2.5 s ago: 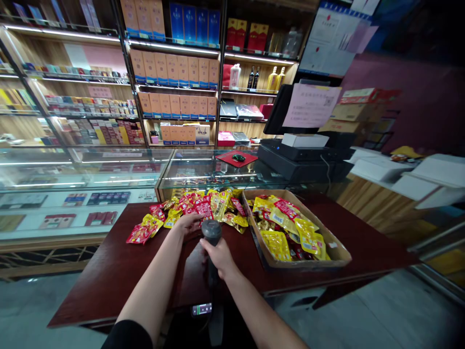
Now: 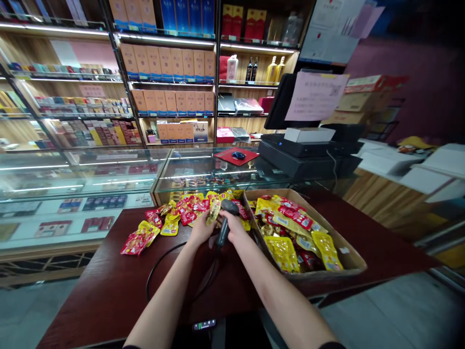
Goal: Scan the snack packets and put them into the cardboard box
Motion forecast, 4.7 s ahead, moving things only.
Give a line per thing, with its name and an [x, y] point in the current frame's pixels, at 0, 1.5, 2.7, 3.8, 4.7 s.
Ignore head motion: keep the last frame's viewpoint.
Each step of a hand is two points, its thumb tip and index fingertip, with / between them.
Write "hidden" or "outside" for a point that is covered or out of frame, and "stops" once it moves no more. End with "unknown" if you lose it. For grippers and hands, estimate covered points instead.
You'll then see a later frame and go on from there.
black barcode scanner: [227, 219] [226, 245] [208, 254] [224, 239] [315, 205]
yellow snack packet: [214, 209] [204, 227] [209, 220] [208, 220] [287, 223]
left hand: [217, 224]/[214, 211] [194, 227]/[196, 225] [201, 219]/[199, 217] [203, 215]/[203, 214] [264, 189]/[264, 190]
right hand: [219, 212]/[220, 212] [216, 237]/[217, 238] [194, 251]/[199, 256] [213, 233]/[214, 232] [304, 193]/[302, 194]

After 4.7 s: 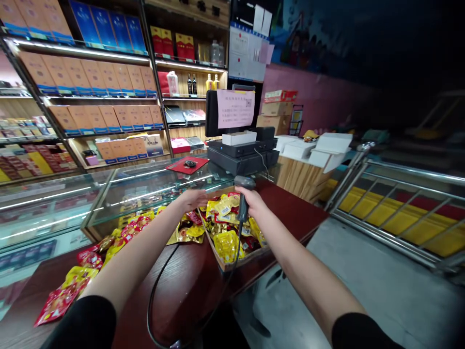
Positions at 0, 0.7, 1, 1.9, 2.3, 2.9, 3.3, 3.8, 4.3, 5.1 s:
black barcode scanner: [243, 196] [197, 221] [176, 232] [179, 232] [155, 249] [148, 279] [150, 276] [148, 277] [148, 277] [182, 222]
yellow snack packet: hidden [166, 237] [164, 239] [160, 244] [146, 243] [156, 230] [162, 228] [162, 228] [160, 229] [162, 224]
left hand: [206, 191]/[207, 193] [152, 232]/[153, 231] [156, 247]/[158, 238] [150, 240]/[153, 238] [143, 238]/[143, 237] [145, 230]/[145, 231] [151, 228]/[151, 226] [151, 229]/[151, 225] [151, 230]/[153, 227] [151, 222]/[155, 220]

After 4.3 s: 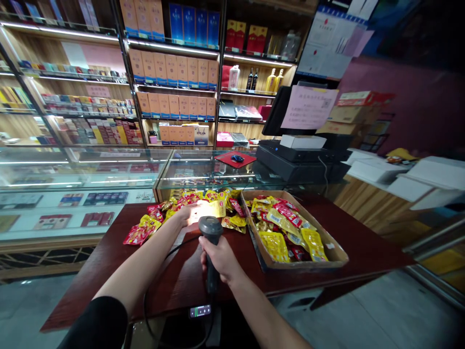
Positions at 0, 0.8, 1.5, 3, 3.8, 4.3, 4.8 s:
black barcode scanner: [211, 241] [237, 209] [315, 201] [213, 210] [227, 230] [230, 226] [222, 234]
yellow snack packet: [211, 208] [215, 205] [285, 200] stops
red snack packet: hidden hidden hidden [202, 204] [207, 226] [211, 229] [204, 212]
left hand: [204, 206]/[205, 205] [208, 200]/[210, 200] [268, 185]/[269, 186] [202, 214]/[202, 201] [193, 213]/[201, 218] [208, 224]/[206, 225] [207, 212]/[200, 210]
right hand: [198, 236]/[203, 244] [231, 203]/[231, 201] [307, 194]/[305, 193] [207, 206]/[206, 206] [221, 227]/[221, 221] [223, 225]/[221, 221] [212, 231]/[212, 231]

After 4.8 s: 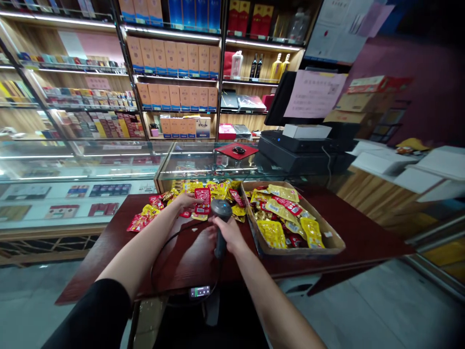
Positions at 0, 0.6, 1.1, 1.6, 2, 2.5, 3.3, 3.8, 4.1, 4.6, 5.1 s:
black barcode scanner: [221, 222] [209, 237] [209, 237] [208, 236] [221, 217] [241, 196] [232, 197] [228, 198] [216, 208] [214, 208] [224, 210]
red snack packet: [203, 201] [207, 200] [207, 199] [206, 199] [206, 198] [227, 192] [287, 191] stops
right hand: [211, 218]/[211, 219] [197, 233]/[199, 237] [196, 232]/[199, 235] [197, 233]/[199, 236] [212, 211]/[213, 209] [233, 189]/[234, 190] unknown

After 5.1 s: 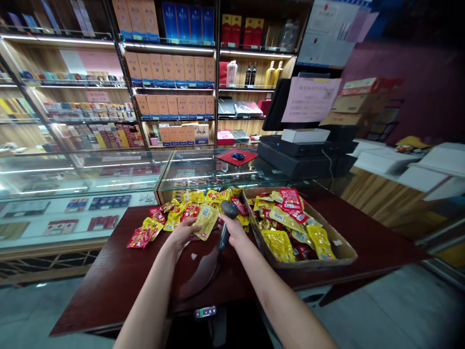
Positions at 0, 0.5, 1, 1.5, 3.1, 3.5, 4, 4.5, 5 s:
black barcode scanner: [227, 221] [220, 228] [228, 218] [211, 248] [208, 259] [228, 234] [282, 218] [323, 228] [242, 220]
yellow snack packet: [206, 221] [200, 215] [207, 226] [207, 218] [205, 219] [205, 220] [251, 209] [301, 241] [301, 241]
left hand: [203, 227]/[203, 220] [204, 222]/[203, 218] [199, 222]/[199, 221] [200, 217]/[199, 216] [201, 217]/[201, 217] [202, 218]/[203, 216] [244, 210]/[245, 207] [273, 217]/[272, 212] [203, 217]/[202, 211]
right hand: [218, 215]/[221, 215] [210, 222]/[215, 222] [217, 218]/[220, 216] [197, 247]/[201, 246] [192, 256]/[197, 255] [217, 232]/[217, 228] [270, 214]/[269, 208] [309, 220]/[306, 213] [229, 216]/[230, 212]

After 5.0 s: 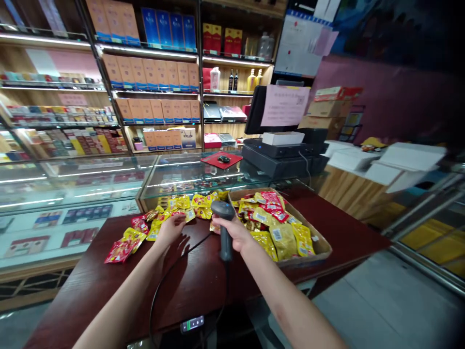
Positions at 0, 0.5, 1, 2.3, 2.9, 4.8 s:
black barcode scanner: [225, 224] [200, 240] [206, 238] [200, 248] [196, 266] [249, 218]
red snack packet: hidden [178, 226] [186, 237] [190, 217] [192, 219] [230, 211]
left hand: [187, 223]/[187, 217] [182, 236]/[180, 229] [177, 236]/[181, 231] [192, 221]/[189, 218] [194, 221]/[191, 219] [233, 211]/[231, 211]
right hand: [212, 220]/[213, 216] [190, 235]/[193, 235] [199, 234]/[197, 231] [188, 247]/[191, 246] [182, 266]/[188, 268] [239, 212]/[238, 210]

